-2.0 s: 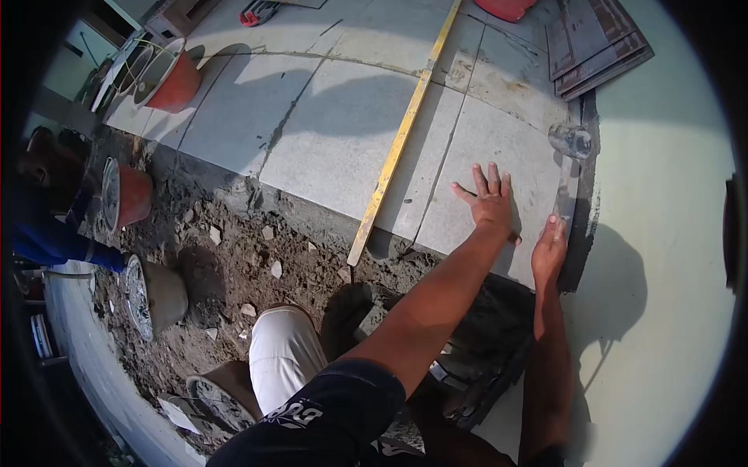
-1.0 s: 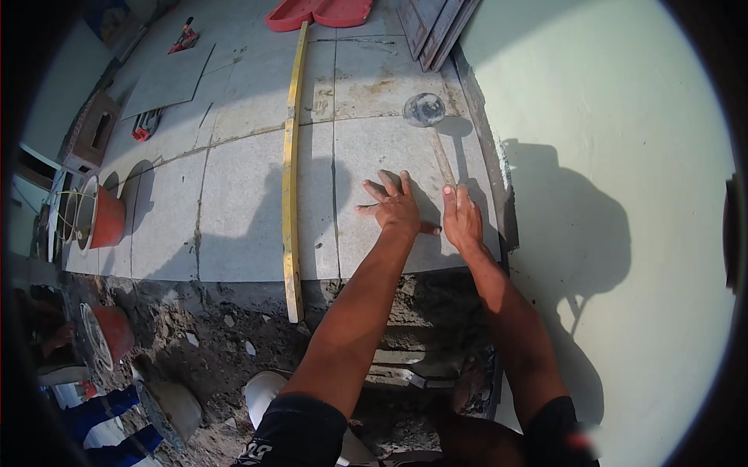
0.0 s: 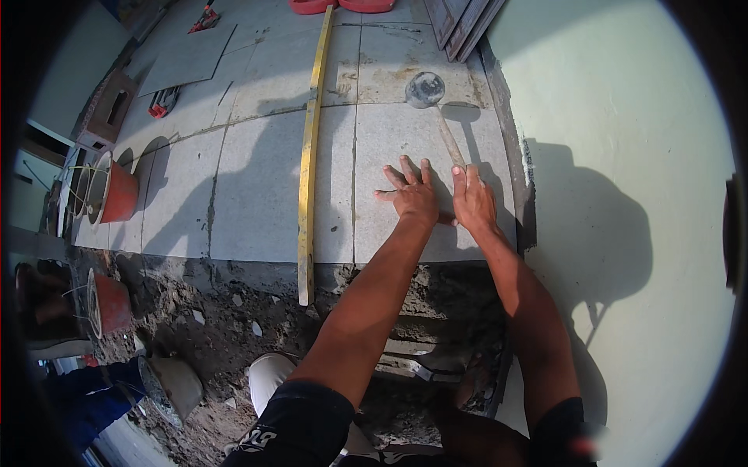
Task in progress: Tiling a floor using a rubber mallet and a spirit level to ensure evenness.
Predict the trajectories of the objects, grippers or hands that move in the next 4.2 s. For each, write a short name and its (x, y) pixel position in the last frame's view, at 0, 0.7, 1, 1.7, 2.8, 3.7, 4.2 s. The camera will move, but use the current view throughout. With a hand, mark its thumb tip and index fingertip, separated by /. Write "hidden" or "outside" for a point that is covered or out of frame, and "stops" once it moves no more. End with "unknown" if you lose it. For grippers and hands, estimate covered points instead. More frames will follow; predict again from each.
rubber mallet with wooden handle: (441, 120) (441, 137) (455, 124) (468, 159) (441, 150) (470, 182) (477, 144)
left hand: (448, 220)/(423, 160) (459, 223)/(427, 159) (458, 222)/(425, 158) (414, 244)/(400, 177) (430, 244)/(400, 175) (428, 237)/(415, 170) (438, 236)/(420, 164)
right hand: (457, 170)/(463, 181) (463, 185)/(475, 190) (469, 180)/(479, 188) (464, 219)/(470, 225) (452, 214)/(460, 218) (480, 241)/(486, 240) (472, 196)/(475, 203)

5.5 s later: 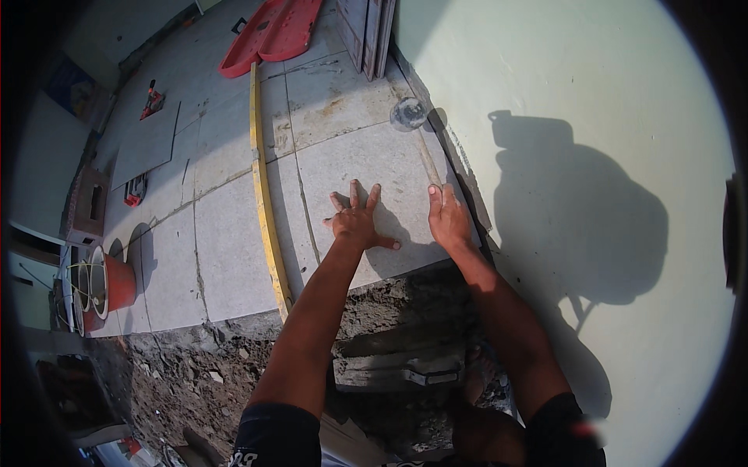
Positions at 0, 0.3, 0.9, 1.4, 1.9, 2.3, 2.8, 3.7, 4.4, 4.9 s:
rubber mallet with wooden handle: (421, 140) (424, 145) (441, 152) (450, 163) (431, 124) (407, 149) (391, 141) (408, 171) (421, 141) (389, 151)
left hand: (395, 255)/(376, 189) (395, 254)/(375, 188) (410, 246)/(389, 178) (410, 247)/(391, 179) (409, 246)/(389, 179) (412, 248)/(391, 180) (411, 245)/(392, 180) (408, 244)/(390, 179) stops
right hand: (432, 192)/(442, 196) (435, 192)/(445, 195) (446, 200)/(456, 206) (456, 213)/(465, 217) (442, 180)/(449, 180) (429, 183)/(440, 188) (406, 184)/(418, 190) (421, 208)/(432, 212) (428, 200)/(435, 206) (406, 200)/(416, 204)

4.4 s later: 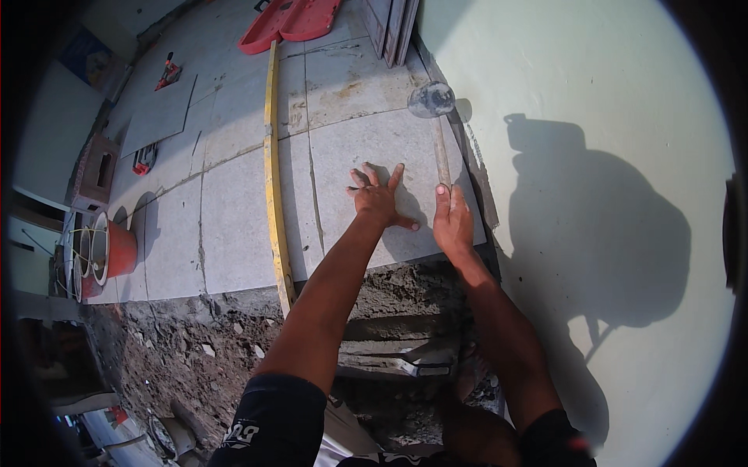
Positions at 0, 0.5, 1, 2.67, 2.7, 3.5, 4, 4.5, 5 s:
rubber mallet with wooden handle: (437, 130) (404, 137) (469, 175) (446, 186) (448, 179) (410, 165) (404, 112) (406, 154) (409, 109)
left hand: (412, 233)/(398, 165) (414, 228)/(400, 163) (423, 221)/(374, 179) (424, 233)/(378, 180) (423, 232)/(376, 180) (421, 237)/(384, 177) (417, 237)/(386, 173) stops
right hand: (439, 188)/(446, 196) (417, 187)/(427, 192) (469, 217)/(464, 231) (461, 226)/(461, 241) (462, 223)/(461, 239) (422, 193)/(434, 201) (418, 173)/(422, 158) (423, 194)/(430, 185) (428, 165)/(432, 154)

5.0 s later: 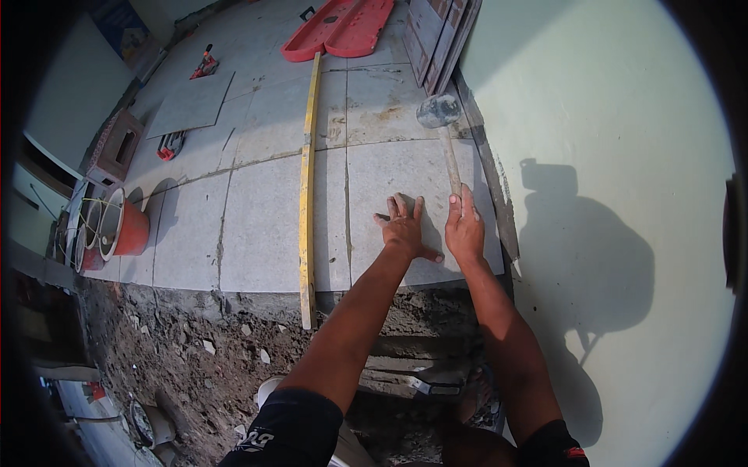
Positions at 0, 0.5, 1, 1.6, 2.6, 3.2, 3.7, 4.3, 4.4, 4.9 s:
rubber mallet with wooden handle: (446, 140) (438, 179) (445, 179) (454, 188) (457, 239) (520, 144) (452, 183) (440, 167) (437, 148) (417, 169)
right hand: (458, 195)/(462, 185) (452, 223)/(460, 217) (454, 231)/(460, 223) (462, 237)/(466, 234) (464, 280)/(472, 284) (505, 208)/(500, 200) (458, 238)/(461, 240) (460, 231)/(456, 242) (457, 219)/(453, 227) (434, 221)/(439, 229)

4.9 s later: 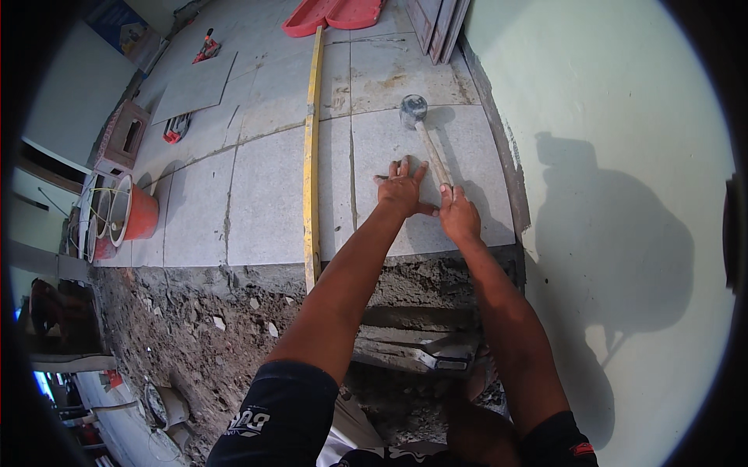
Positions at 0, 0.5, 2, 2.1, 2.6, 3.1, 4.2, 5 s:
rubber mallet with wooden handle: (424, 135) (454, 160) (450, 181) (450, 182) (442, 139) (418, 141) (435, 160) (441, 166)
long yellow spirit level: (311, 156) (311, 156) (311, 156) (311, 156) (311, 156) (311, 156) (311, 156) (361, 151)
left hand: (433, 216)/(424, 163) (437, 216)/(424, 161) (399, 342)/(392, 306) (403, 328)/(395, 293) (430, 231)/(409, 182) unknown
right hand: (442, 188)/(449, 197) (475, 209)/(471, 227) (451, 222)/(456, 233) (453, 222)/(460, 232) (456, 189)/(454, 203) (435, 174)/(445, 183) (452, 194)/(466, 189) (366, 264)/(398, 218)

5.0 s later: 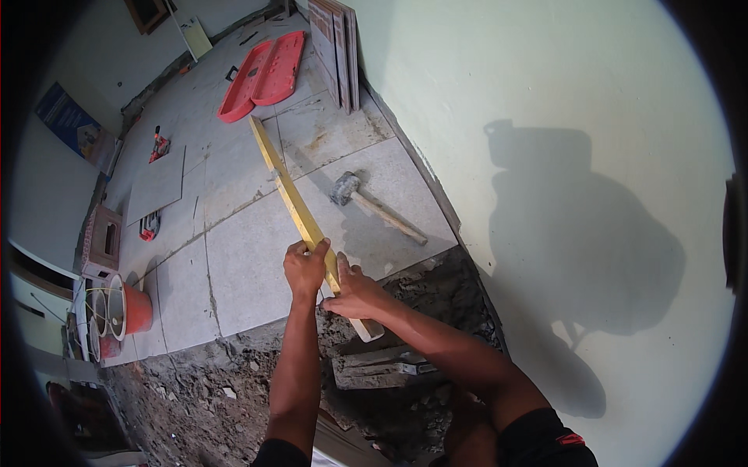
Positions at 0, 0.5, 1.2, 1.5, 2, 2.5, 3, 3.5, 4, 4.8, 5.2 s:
rubber mallet with wooden handle: (365, 203) (365, 203) (365, 203) (365, 203) (365, 203) (363, 201) (427, 223) (408, 231) (406, 196) (366, 203) (350, 166)
long yellow spirit level: (299, 212) (373, 218) (433, 214) (419, 188) (420, 192) (413, 179) stops
left hand: (325, 241)/(316, 249) (412, 243)/(411, 241) (457, 260)/(450, 255) (405, 300)/(408, 292) (324, 323)/(320, 311) (381, 259)/(360, 229) (399, 266)/(373, 216) (399, 266)/(374, 216) (382, 265)/(360, 217) (380, 264)/(352, 216) unknown
right hand: (328, 302)/(345, 258) (489, 366)/(491, 328) (484, 351)/(495, 343) (470, 292)/(481, 274) (488, 324)/(497, 303) (391, 228)/(394, 207) (446, 264)/(437, 272) (427, 267)/(434, 273) (422, 238)/(413, 245) (388, 236)/(399, 239) (369, 208)/(379, 213)

